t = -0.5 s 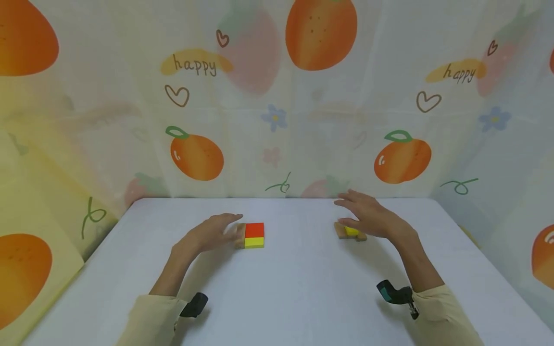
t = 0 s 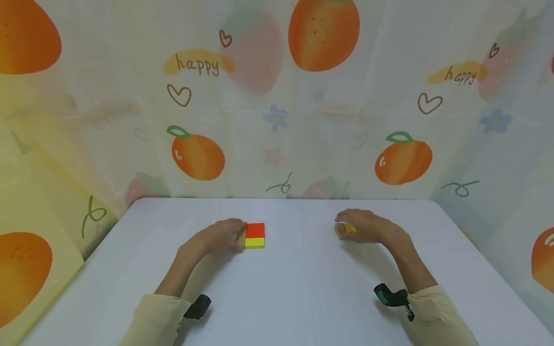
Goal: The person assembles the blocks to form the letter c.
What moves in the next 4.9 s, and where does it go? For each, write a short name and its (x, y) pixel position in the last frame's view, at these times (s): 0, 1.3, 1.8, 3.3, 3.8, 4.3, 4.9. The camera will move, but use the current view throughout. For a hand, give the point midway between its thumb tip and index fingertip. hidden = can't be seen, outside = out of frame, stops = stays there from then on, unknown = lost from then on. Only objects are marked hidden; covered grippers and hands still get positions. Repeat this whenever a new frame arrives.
long wooden block: (241, 237) (246, 234) (269, 265) (267, 282) stops
short wooden block: (339, 231) (332, 228) (310, 243) (283, 261) (276, 260) stops
left hand: (240, 237) (246, 233) (269, 265) (250, 310) stops
right hand: (333, 229) (325, 228) (304, 246) (279, 261) (270, 261) stops

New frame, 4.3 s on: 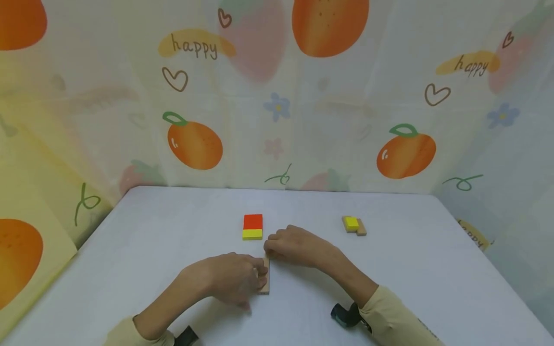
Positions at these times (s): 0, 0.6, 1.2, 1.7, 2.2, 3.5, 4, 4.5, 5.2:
small yellow square block: (351, 222) (351, 222) (351, 222) (351, 222) (351, 222) (349, 221) (352, 220) (369, 222) (370, 225)
right hand: (266, 257) (268, 255) (269, 256) (270, 255) (277, 248) (343, 224) (347, 221) (362, 222) (355, 216)

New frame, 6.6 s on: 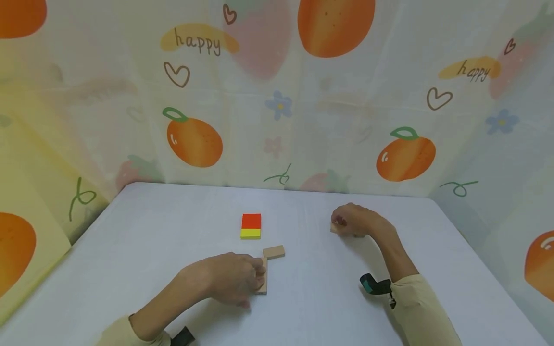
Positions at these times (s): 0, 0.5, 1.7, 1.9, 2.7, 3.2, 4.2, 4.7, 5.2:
short wooden block: (337, 228) (329, 228) (293, 249) stops
right hand: (331, 229) (322, 226) (287, 250) (285, 250) (286, 249) (286, 250) (301, 233) (338, 221) (353, 228)

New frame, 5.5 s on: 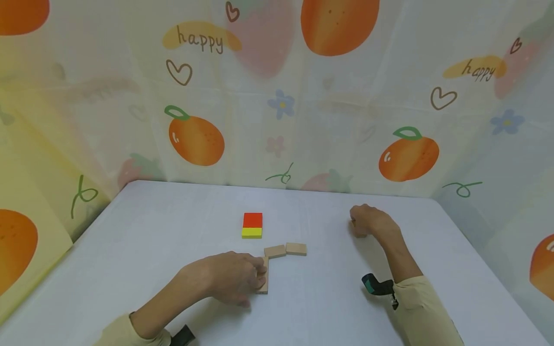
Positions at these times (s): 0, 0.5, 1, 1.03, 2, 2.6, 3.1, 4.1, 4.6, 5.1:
short wooden block: (357, 230) (351, 228) (347, 225) (346, 225) (276, 308) (269, 304) stops
right hand: (352, 228) (345, 227) (341, 222) (340, 222) (278, 308) (275, 304) (273, 302) (269, 303) (269, 303) (270, 298)

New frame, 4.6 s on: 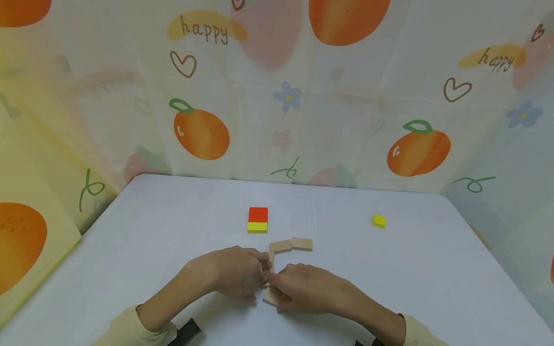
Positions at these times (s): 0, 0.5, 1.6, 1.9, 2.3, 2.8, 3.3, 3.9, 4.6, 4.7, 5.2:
yellow rectangular block: (257, 227) (257, 227) (258, 236) (258, 235) (265, 229) (289, 246) (300, 272) (303, 303) stops
right hand: (275, 299) (276, 294) (256, 237) (254, 236) (262, 233) (285, 249) (297, 274) (297, 303) (297, 304) stops

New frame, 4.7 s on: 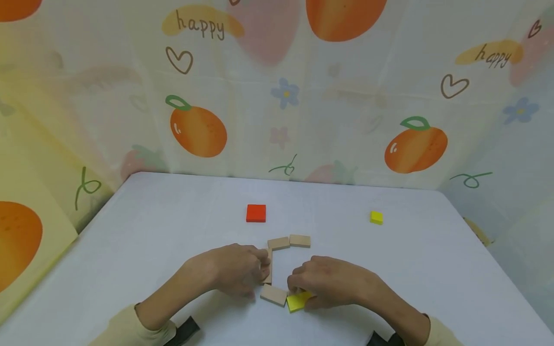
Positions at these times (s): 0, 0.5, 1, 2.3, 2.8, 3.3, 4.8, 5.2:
red rectangular block: (256, 217) (256, 217) (256, 217) (256, 217) (256, 218) (258, 224) (324, 239) (321, 242)
right hand: (296, 302) (298, 304) (297, 304) (285, 258) (254, 221) (255, 226) (319, 242) (315, 246)

